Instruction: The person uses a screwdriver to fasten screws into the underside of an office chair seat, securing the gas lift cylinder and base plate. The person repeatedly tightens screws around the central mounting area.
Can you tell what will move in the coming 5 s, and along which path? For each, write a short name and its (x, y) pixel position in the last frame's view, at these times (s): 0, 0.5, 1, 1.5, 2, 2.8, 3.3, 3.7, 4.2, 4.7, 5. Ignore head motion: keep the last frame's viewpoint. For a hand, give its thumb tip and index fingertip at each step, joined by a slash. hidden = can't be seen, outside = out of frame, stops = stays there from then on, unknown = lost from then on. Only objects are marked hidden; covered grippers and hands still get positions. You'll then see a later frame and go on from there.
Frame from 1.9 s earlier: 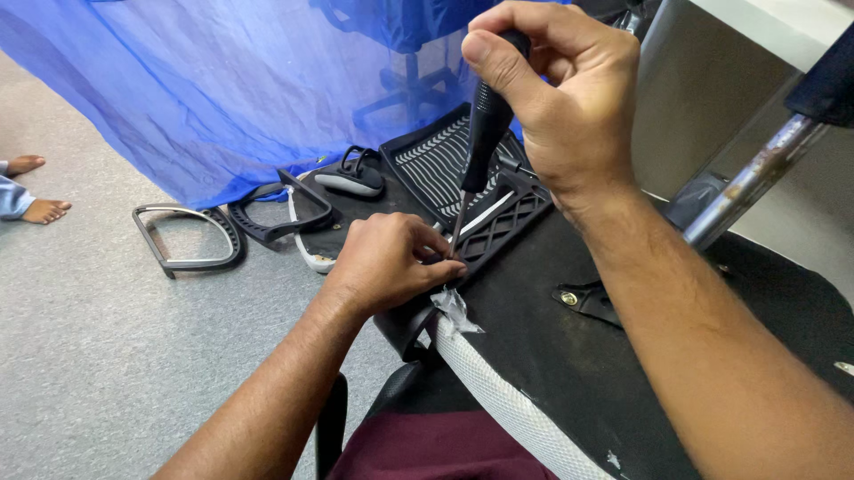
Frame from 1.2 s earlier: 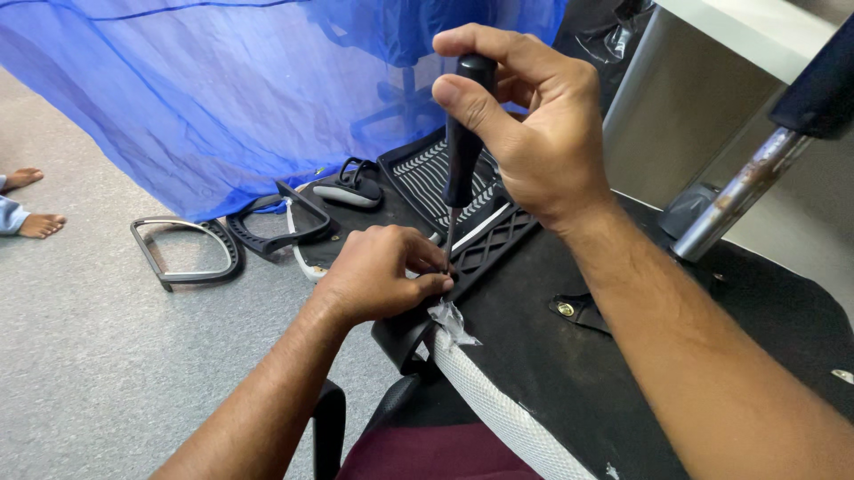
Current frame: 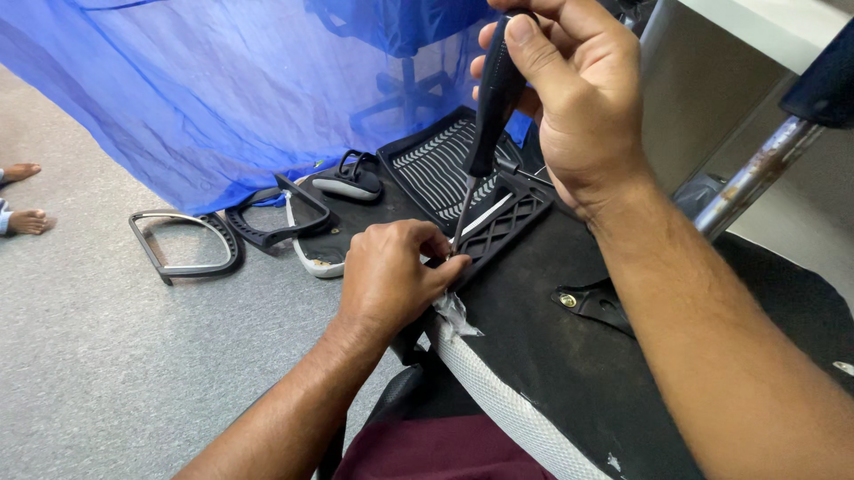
black-handled screwdriver: (487, 131) (525, 111) (529, 112) (500, 128) (487, 137) (594, 175) (666, 191) (672, 197) (755, 202) (773, 207) (810, 230)
black plastic lattice armrest: (474, 248) (465, 237) (423, 239) (385, 289) (365, 317) hidden hidden hidden hidden hidden hidden
office chair seat with gas lift cylinder: (614, 317) (614, 317) (614, 317) (614, 317) (614, 317) (614, 317) (614, 317) (614, 317) (665, 301) (674, 300) (685, 300)
small metal screw: hidden hidden hidden hidden hidden hidden hidden hidden (624, 173) (642, 171) (770, 194)
left hand: (464, 260)/(444, 257) (456, 248)/(434, 238) (429, 222)/(415, 219) (407, 233)/(393, 234) (360, 224)/(356, 234) (512, 111)/(521, 121) (570, 160)/(574, 180) (574, 157)/(584, 185) (633, 244)/(613, 211) (699, 247)/(680, 220) (713, 254)/(702, 231)
right hand: (514, 21)/(495, 1) outside (546, 0)/outside (505, 31)/(488, 15) (486, 43)/(468, 25) (511, 54)/(514, 74) (575, 180)/(573, 173) (597, 193)/(589, 180) (642, 184)/(642, 182) (657, 185)/(655, 189) (697, 211)/(681, 214)

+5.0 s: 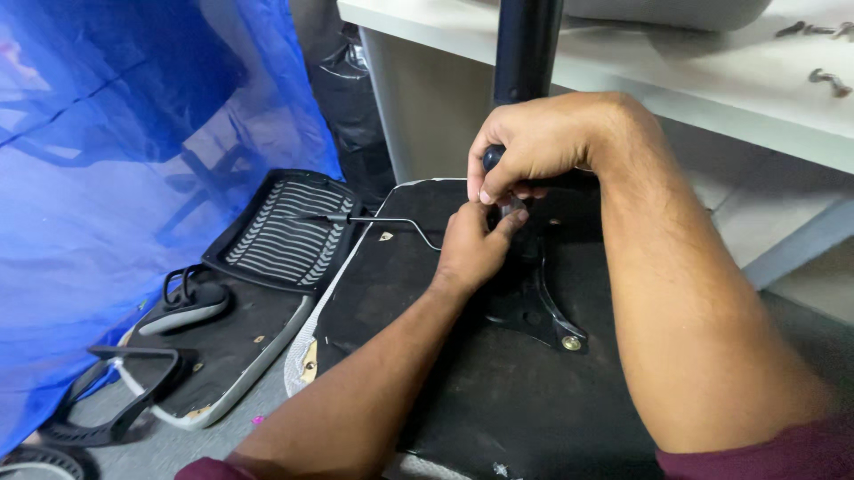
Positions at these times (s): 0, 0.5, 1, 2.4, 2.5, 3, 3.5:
black-handled screwdriver: (560, 180) (786, 143) outside hidden hidden hidden hidden
black screwdriver with ribbed grip: hidden outside outside outside outside outside (834, 81)
office chair seat with gas lift cylinder: (507, 287) (519, 284) (522, 286) (523, 284) (523, 283) (534, 282) (527, 296)
small metal screw: (526, 160) (673, 117) (822, 95) hidden hidden hidden hidden
left hand: (523, 215)/(509, 198) (521, 213)/(515, 192) (520, 213)/(516, 191) (514, 211)/(512, 193) (510, 210)/(511, 193) (507, 214)/(505, 200) (504, 213)/(500, 194)
right hand: (484, 201)/(476, 206) (682, 130)/(683, 111) (842, 103)/(841, 88) outside outside outside (766, 80)/(779, 77)

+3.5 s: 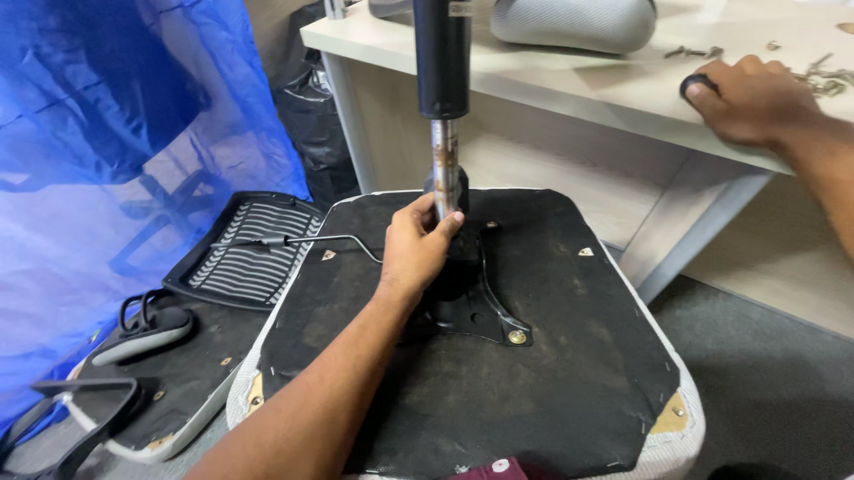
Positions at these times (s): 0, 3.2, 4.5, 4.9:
black screwdriver with ribbed grip: (699, 88) hidden (512, 249) (555, 202)
office chair seat with gas lift cylinder: (460, 291) (464, 306) stops
left hand: (458, 217)/(454, 200) (460, 234)/(439, 203) (512, 284)/(505, 258) (493, 287)/(503, 259)

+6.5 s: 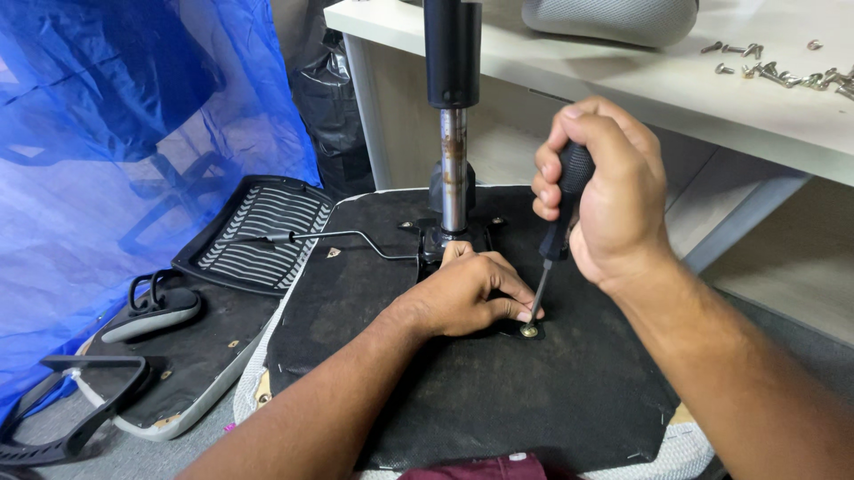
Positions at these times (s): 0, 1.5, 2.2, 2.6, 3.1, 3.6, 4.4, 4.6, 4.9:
black screwdriver with ribbed grip: (562, 216) (585, 220) (559, 212) (567, 220) (578, 215) (567, 220) stops
left hand: (531, 322)/(538, 317) (521, 336)/(521, 330) (524, 340)/(521, 330) (521, 346)/(518, 333) (516, 343)/(521, 328) stops
right hand: (576, 113)/(563, 140) (640, 125)/(603, 157) (604, 124)/(557, 129) (592, 144)/(581, 132) (621, 124)/(591, 123) (606, 126)/(575, 126) (617, 124)/(575, 121) (610, 130)/(574, 129) (623, 117)/(572, 118)

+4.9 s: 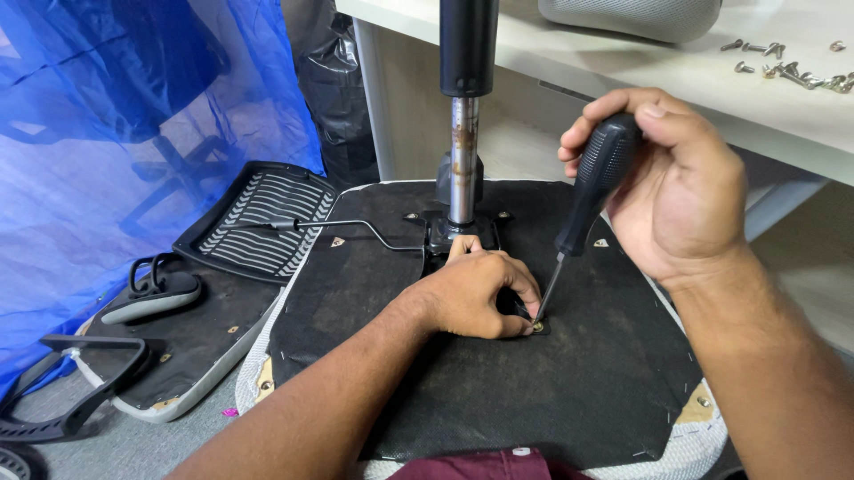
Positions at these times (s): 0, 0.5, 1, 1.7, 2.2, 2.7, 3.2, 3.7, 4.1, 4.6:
black screwdriver with ribbed grip: (584, 211) (585, 209) (587, 206) (583, 201) (584, 189) (585, 189) (580, 189) (581, 181) (573, 180) (584, 185)
right hand: (648, 110)/(595, 110) (653, 107)/(602, 120) (660, 96)/(615, 122) (647, 109)/(607, 124) (629, 112)/(593, 129) (627, 112)/(594, 122) (619, 120)/(595, 129) (613, 110)/(595, 118) (609, 111)/(588, 118) (620, 113)/(605, 123)

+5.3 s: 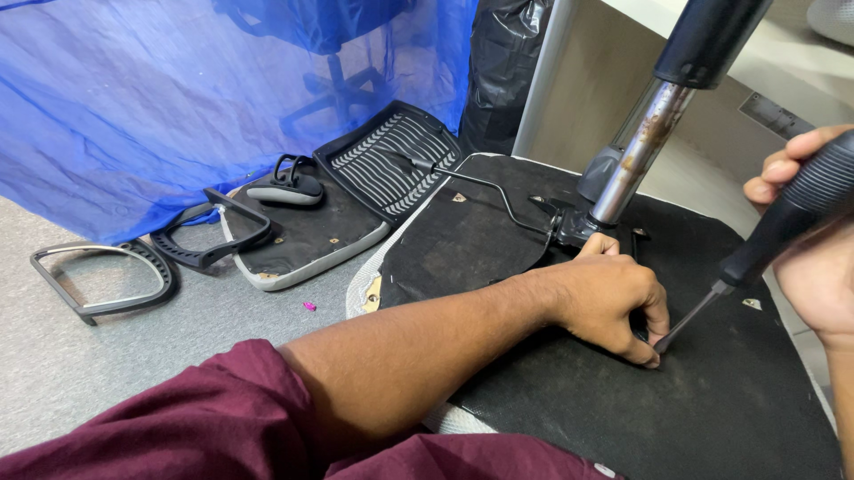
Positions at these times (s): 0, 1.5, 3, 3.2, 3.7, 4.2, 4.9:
right hand: outside/(842, 159) outside/(828, 184) (852, 172)/(821, 195) (853, 171)/(822, 194) (849, 166)/(817, 193) (848, 164)/(816, 193) (848, 160)/(818, 185)

